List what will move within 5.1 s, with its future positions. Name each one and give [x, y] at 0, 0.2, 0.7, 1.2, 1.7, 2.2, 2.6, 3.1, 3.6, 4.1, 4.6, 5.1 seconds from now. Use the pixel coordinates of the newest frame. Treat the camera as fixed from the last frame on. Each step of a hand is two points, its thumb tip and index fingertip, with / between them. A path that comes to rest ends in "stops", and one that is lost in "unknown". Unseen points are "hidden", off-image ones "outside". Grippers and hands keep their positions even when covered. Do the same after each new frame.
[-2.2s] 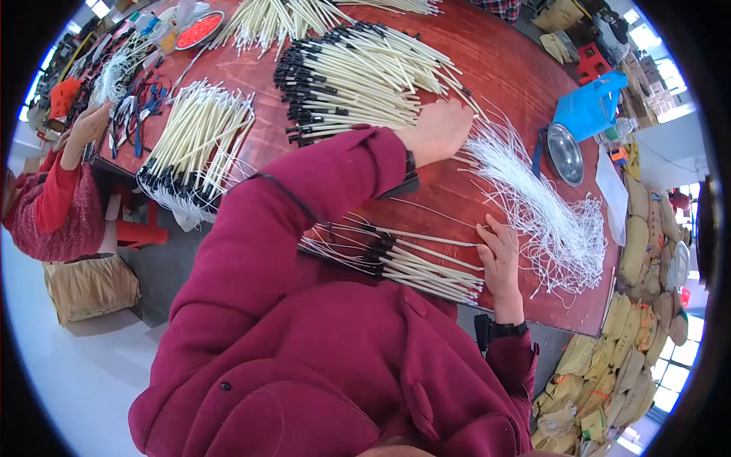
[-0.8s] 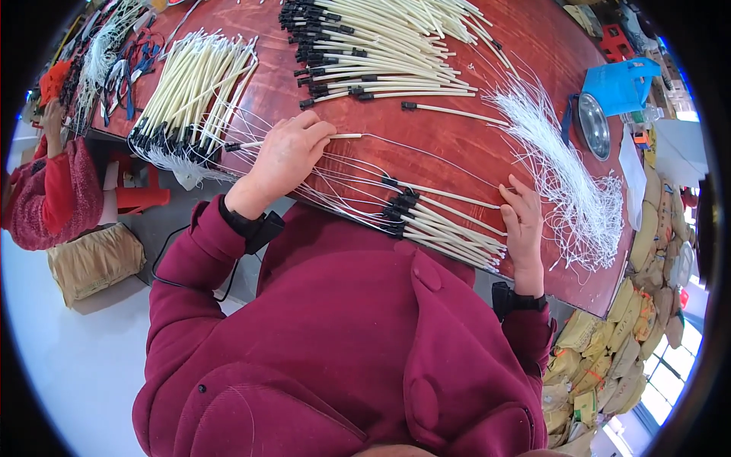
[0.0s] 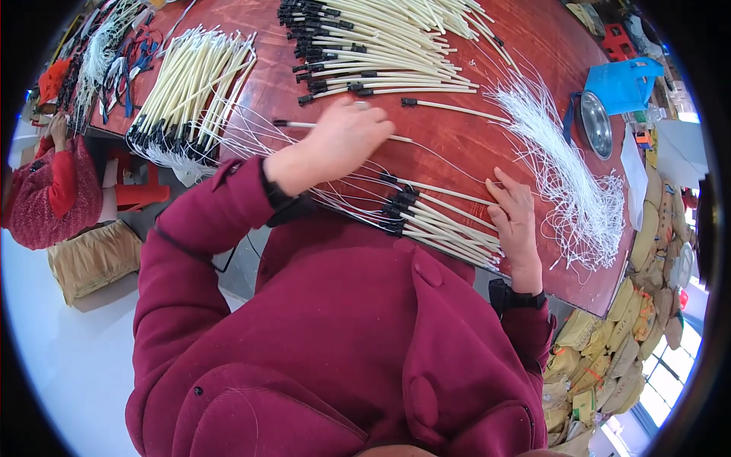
cream tube with black tip: [343, 128] [406, 139] [417, 144] [438, 159] [452, 192] stops
cream tube with black tip: [455, 109] [455, 109] [455, 109] [455, 109] [455, 109] [455, 109] [455, 109] [455, 109] [455, 109] [436, 102] [415, 95] [321, 118]
thin white string: [443, 159] [429, 151] [385, 128] [329, 104] [340, 152] hidden hidden hidden hidden hidden hidden hidden
thin white string: hidden hidden hidden hidden hidden hidden [519, 162] [460, 163] [449, 158] [457, 169] [452, 164] [441, 161]
left hand: [373, 138]/[380, 133] [440, 169]/[446, 164] [360, 105]/[354, 89] [246, 72]/[240, 75] [312, 107]/[302, 82] [509, 150]/[511, 143] [497, 144]/[501, 139] [403, 141]/[405, 140] [386, 132]/[389, 127] [478, 116]/[477, 111] [429, 109]/[435, 102] [348, 128]/[353, 122]
right hand: [488, 206]/[490, 182] [465, 206]/[473, 171] [457, 175]/[462, 145] [483, 176]/[486, 176] [495, 207]/[501, 201] [520, 204]/[527, 188] [523, 202]/[530, 186] [495, 198]/[511, 171] [492, 216]/[505, 182] [495, 216]/[503, 185] [502, 209]/[504, 184] [509, 209]/[509, 186]

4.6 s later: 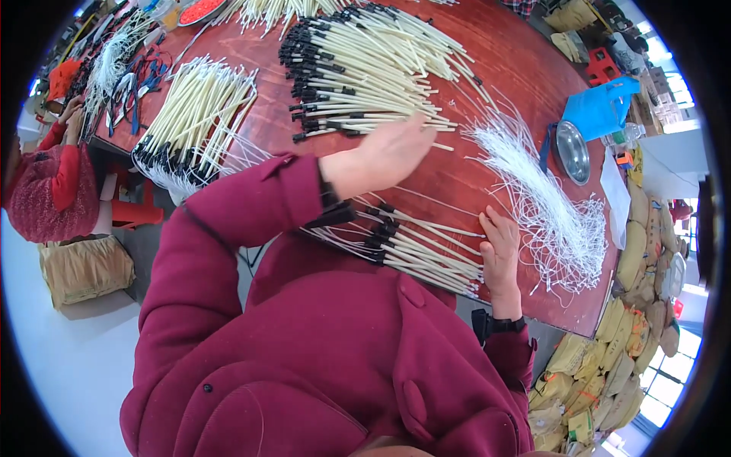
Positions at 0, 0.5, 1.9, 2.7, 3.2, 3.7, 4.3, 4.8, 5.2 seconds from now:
cream tube with black tip: [400, 136] [314, 155] [303, 184] [311, 165] [342, 159] [400, 174] [400, 180] [414, 195] [416, 197]
thin white string: [434, 200] [424, 197] [425, 194] [425, 195] [433, 204] [348, 159] hidden hidden hidden
left hand: [413, 148]/[419, 142] [339, 166]/[343, 160] [326, 183]/[331, 178] [336, 167]/[339, 161] [355, 169]/[358, 169] [432, 208]/[436, 204] [346, 163]/[346, 149] [382, 173]/[384, 165] [382, 192]/[387, 178]
right hand: [481, 241]/[484, 218] [487, 241]/[488, 219] [483, 233]/[485, 217] [481, 234]/[483, 219] [475, 240]/[479, 221] [442, 246]/[460, 208] [444, 214]/[450, 179] [443, 207]/[448, 202] [429, 215]/[436, 210]

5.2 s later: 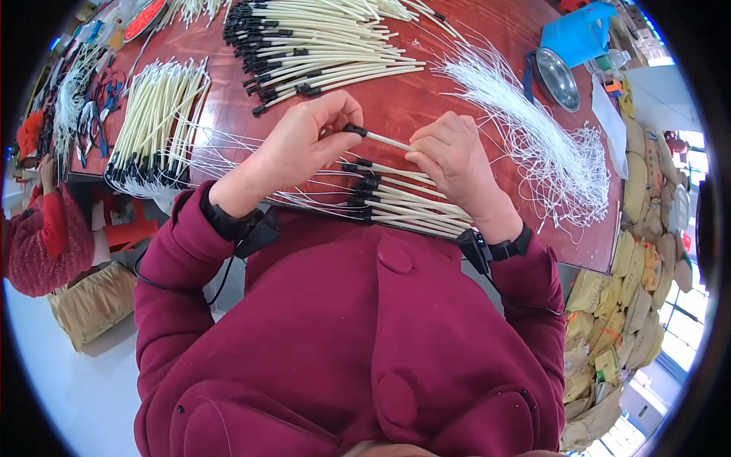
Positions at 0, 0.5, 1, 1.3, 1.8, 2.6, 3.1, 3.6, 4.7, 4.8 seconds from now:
cream tube with black tip: [391, 142] [412, 189] hidden hidden hidden hidden hidden hidden hidden hidden
cream tube with black tip: hidden hidden hidden hidden hidden hidden hidden hidden [320, 104] [299, 111]
thin white string: hidden hidden hidden [485, 181] [432, 142] [421, 140] stops
left hand: [353, 144]/[356, 129] [167, 144]/[164, 142] [414, 127]/[415, 118] [452, 171]/[453, 165] [372, 118]/[370, 113] [352, 120]/[352, 116] [348, 119]/[349, 115] [362, 102]/[359, 88] [359, 115]/[363, 108] [335, 117]/[338, 112]
right hand: [411, 160]/[418, 152] [441, 205]/[444, 195] [486, 174]/[492, 153] [506, 175]/[513, 153] [487, 172]/[491, 151] [468, 196]/[482, 158] [471, 195]/[481, 157] [476, 189]/[484, 160] [480, 183]/[485, 157] [480, 181]/[485, 157]

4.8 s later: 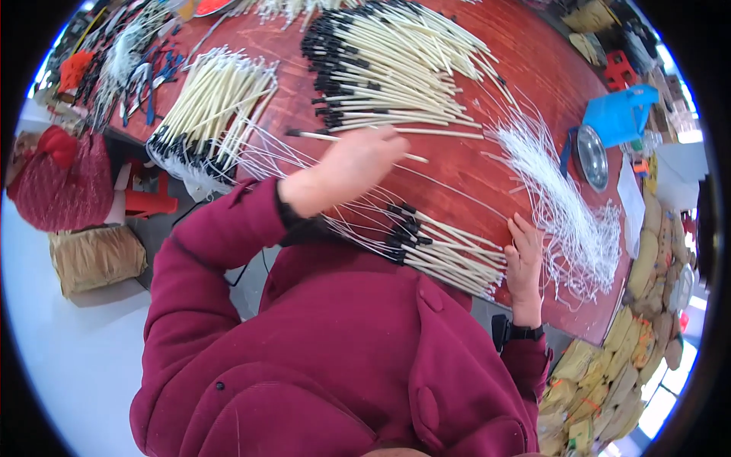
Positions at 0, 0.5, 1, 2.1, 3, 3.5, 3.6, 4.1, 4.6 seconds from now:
cream tube with black tip: [356, 143] [324, 149] [326, 149] [340, 145] [344, 149] [342, 152] [342, 153] [343, 148] [355, 154]
thin white string: [455, 191] [450, 189] [450, 187] [460, 167] [460, 172] [457, 181] [454, 185] [447, 185] [460, 198]
left hand: [388, 158]/[392, 153] [360, 159]/[362, 155] [363, 158]/[364, 154] [376, 152]/[376, 148] [380, 151]/[412, 145] [380, 158]/[410, 156] [380, 161]/[404, 160] [380, 160]/[384, 156] [405, 177]/[432, 174]
right hand: [503, 244]/[512, 222] [501, 243]/[510, 222] [500, 242]/[509, 221] [492, 246]/[499, 224] [490, 247]/[499, 224] [490, 245]/[496, 222] [490, 244]/[494, 219] stops

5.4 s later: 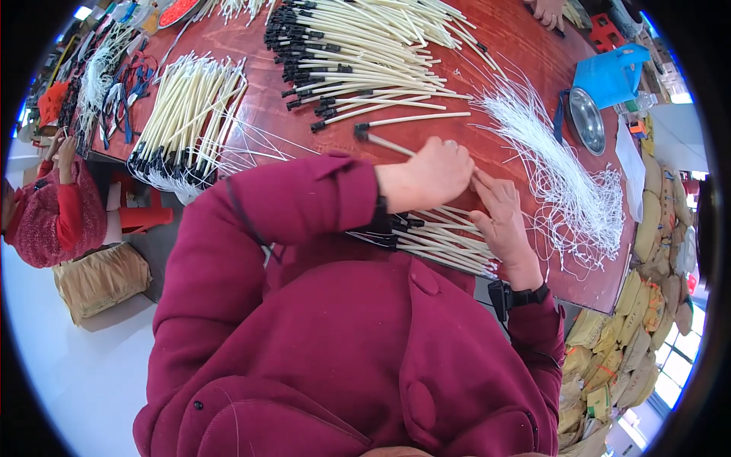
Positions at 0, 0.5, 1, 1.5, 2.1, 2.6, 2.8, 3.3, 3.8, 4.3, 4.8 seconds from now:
cream tube with black tip: [411, 154] [424, 163] [420, 162] [417, 150] [408, 152] [395, 141] [399, 147] [392, 146] [391, 147] [396, 147] [405, 152]
thin white string: [469, 182] [478, 188] [480, 185] [492, 176] [506, 165] [467, 178] [475, 182] [464, 183] hidden hidden hidden
left hand: [449, 175]/[451, 169] [392, 153]/[394, 139] [454, 178]/[458, 169] [461, 178]/[463, 171] [466, 191]/[462, 179] [454, 176]/[450, 168] [459, 184]/[453, 176] [451, 179]/[454, 173] [453, 185]/[450, 178] [455, 187]/[458, 179] [456, 188]/[472, 168]
right hand: [468, 215]/[476, 177] [474, 204]/[483, 167] [485, 197]/[487, 163] [476, 195]/[480, 173] [467, 194]/[480, 197] [471, 191]/[477, 190] [471, 195]/[476, 191] [465, 190]/[472, 188] [475, 190]/[475, 188] [472, 191]/[479, 193] [475, 190]/[481, 194]

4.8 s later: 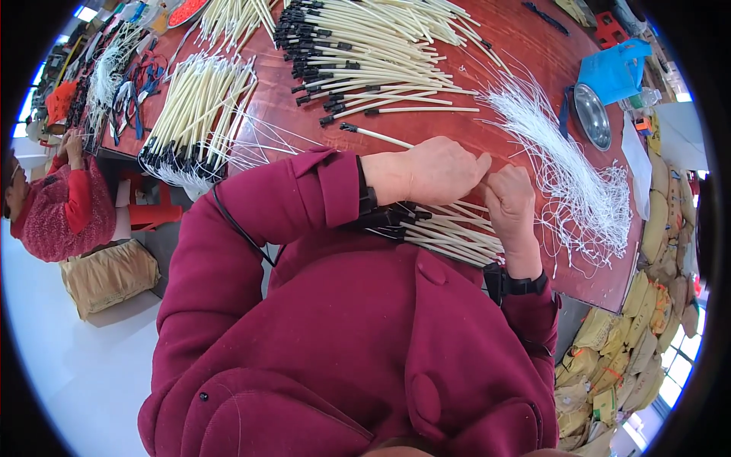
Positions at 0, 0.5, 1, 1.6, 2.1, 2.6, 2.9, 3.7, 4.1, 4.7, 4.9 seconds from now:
cream tube with black tip: [411, 146] [404, 145] [405, 145] [421, 146] [434, 148] [445, 170] [453, 225] hidden hidden hidden hidden
thin white string: hidden hidden hidden hidden hidden [323, 110] [294, 172] hidden hidden hidden hidden
thin white string: hidden hidden hidden hidden hidden hidden hidden hidden [475, 181] [448, 171] [450, 167]
left hand: [461, 182]/[477, 162] [455, 182]/[471, 157] [454, 182]/[473, 155] [472, 184]/[501, 150] [388, 138]/[395, 87] [244, 82]/[243, 85] [159, 119]/[154, 123] [507, 161]/[505, 152] [425, 163]/[426, 159] [378, 150]/[382, 149] [376, 148]/[380, 147]
right hand: [481, 184]/[486, 187] [481, 182]/[483, 180] [482, 183]/[483, 180] [486, 190]/[487, 187] [488, 188]/[489, 185] [507, 206]/[506, 202] [512, 246]/[512, 239] [520, 213]/[526, 194] [518, 209]/[522, 190] [496, 217]/[508, 190] [496, 215]/[511, 186]

